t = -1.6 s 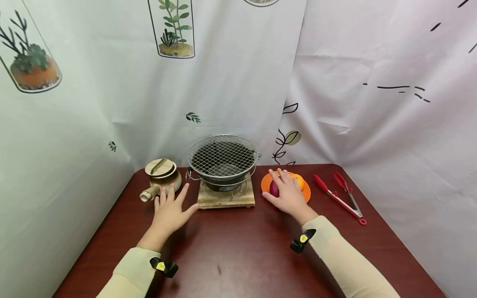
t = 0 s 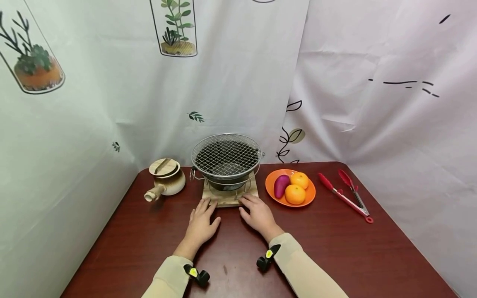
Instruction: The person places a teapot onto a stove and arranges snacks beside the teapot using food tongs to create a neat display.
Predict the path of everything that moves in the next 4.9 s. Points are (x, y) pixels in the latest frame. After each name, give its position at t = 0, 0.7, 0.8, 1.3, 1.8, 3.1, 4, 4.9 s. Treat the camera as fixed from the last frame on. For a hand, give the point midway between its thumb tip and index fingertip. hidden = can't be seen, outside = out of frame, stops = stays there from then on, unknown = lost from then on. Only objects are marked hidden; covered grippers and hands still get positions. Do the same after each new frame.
left hand: (214, 211) (213, 211) (212, 210) (186, 192) (153, 186) (155, 191) (153, 191) (148, 189)

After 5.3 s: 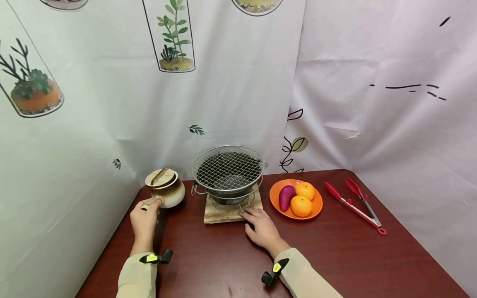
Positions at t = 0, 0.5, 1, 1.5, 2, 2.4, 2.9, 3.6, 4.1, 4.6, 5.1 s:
ceramic teapot with wooden lid: (165, 189) (163, 181) (162, 175) (161, 167) (161, 160) (165, 154) (178, 148) (194, 145) (204, 144) (209, 144) (213, 145)
left hand: (150, 201) (146, 194) (144, 187) (142, 178) (143, 170) (147, 164) (161, 157) (179, 154) (188, 152) (194, 152) (198, 153)

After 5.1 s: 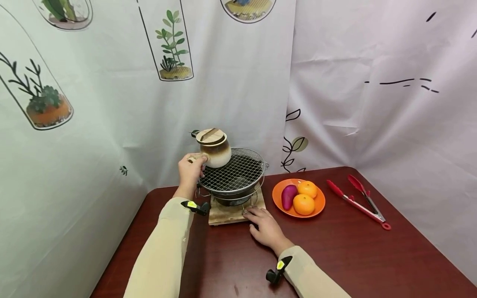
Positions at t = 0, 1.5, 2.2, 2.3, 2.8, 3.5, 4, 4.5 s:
left hand: (199, 156) (180, 161) (179, 180) (181, 183) (190, 198) (209, 212) (218, 217) (220, 220)

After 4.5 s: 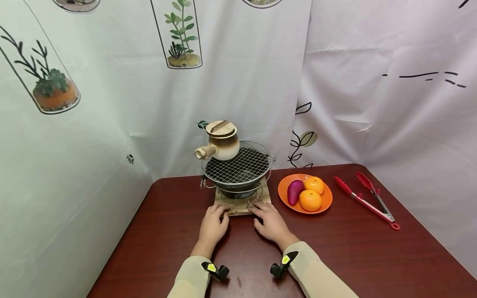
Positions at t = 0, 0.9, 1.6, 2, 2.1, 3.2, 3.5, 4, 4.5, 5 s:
right hand: (248, 216) (254, 212) (285, 198) (306, 190) (311, 189) (362, 190) (374, 198) (374, 204) stops

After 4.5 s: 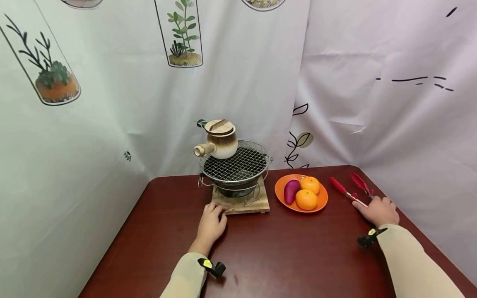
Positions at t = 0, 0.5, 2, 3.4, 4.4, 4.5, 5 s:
red and steel food tongs: (361, 195) (361, 195) (350, 186) (338, 194) (338, 188) (338, 188) (334, 187)
orange mandarin: (310, 185) (310, 185) (310, 185) (310, 182) (310, 177) (309, 177) (304, 175)
right hand: (367, 206) (367, 205) (358, 191) (345, 199) (346, 192) (345, 192) (341, 190)

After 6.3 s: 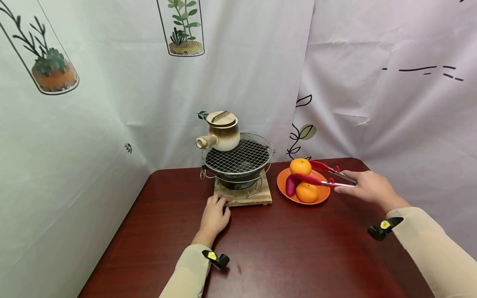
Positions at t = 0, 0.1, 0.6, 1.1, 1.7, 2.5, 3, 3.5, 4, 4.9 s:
red and steel food tongs: (334, 178) (333, 178) (331, 176) (328, 175) (327, 173) (324, 168) (321, 165) (319, 161) (317, 160) (306, 155)
orange mandarin: (300, 167) (299, 167) (297, 167) (293, 166) (292, 163) (288, 158) (285, 155) (284, 151) (283, 148) (273, 144)
right hand: (338, 181) (338, 181) (335, 179) (332, 179) (332, 176) (329, 171) (325, 169) (323, 165) (322, 163) (310, 157)

